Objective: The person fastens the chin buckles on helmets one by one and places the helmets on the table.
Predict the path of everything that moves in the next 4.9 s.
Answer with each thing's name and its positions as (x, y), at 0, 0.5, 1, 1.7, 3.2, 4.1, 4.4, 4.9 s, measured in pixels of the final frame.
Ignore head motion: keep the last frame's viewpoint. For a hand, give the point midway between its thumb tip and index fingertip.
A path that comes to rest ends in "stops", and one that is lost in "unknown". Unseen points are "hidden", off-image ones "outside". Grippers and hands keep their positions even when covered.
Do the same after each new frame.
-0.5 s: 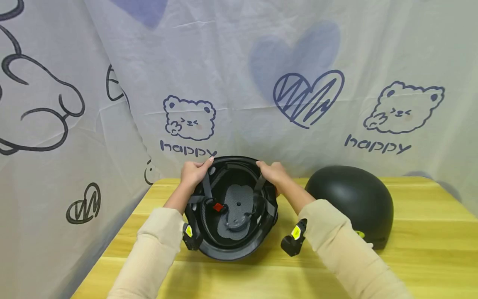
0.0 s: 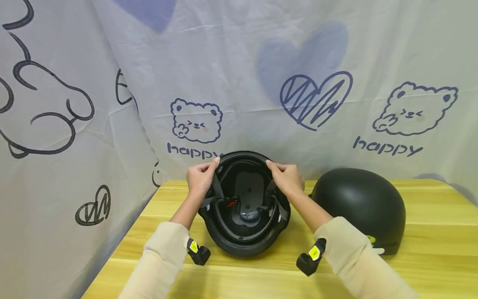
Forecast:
black helmet with chin strap: (244, 203) (249, 191) (248, 182) (250, 179) (243, 182) (240, 193) (242, 204) (242, 217)
left hand: (217, 161) (216, 161) (215, 159) (218, 156) (209, 169) (208, 186) (212, 196) (214, 212)
right hand: (266, 161) (267, 155) (267, 155) (270, 155) (264, 187) (268, 193) (269, 201) (269, 220)

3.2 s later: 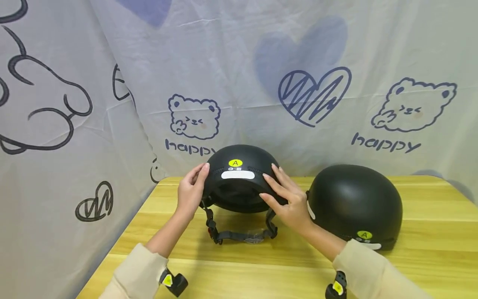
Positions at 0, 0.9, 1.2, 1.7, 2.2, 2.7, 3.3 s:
black helmet with chin strap: (240, 179) (238, 190) (240, 201) (240, 214) (241, 220) (241, 218) hidden
left hand: (206, 165) (206, 183) (209, 193) (212, 209) (213, 219) (214, 219) unknown
right hand: (262, 183) (266, 189) (267, 198) (267, 216) (266, 223) (264, 221) unknown

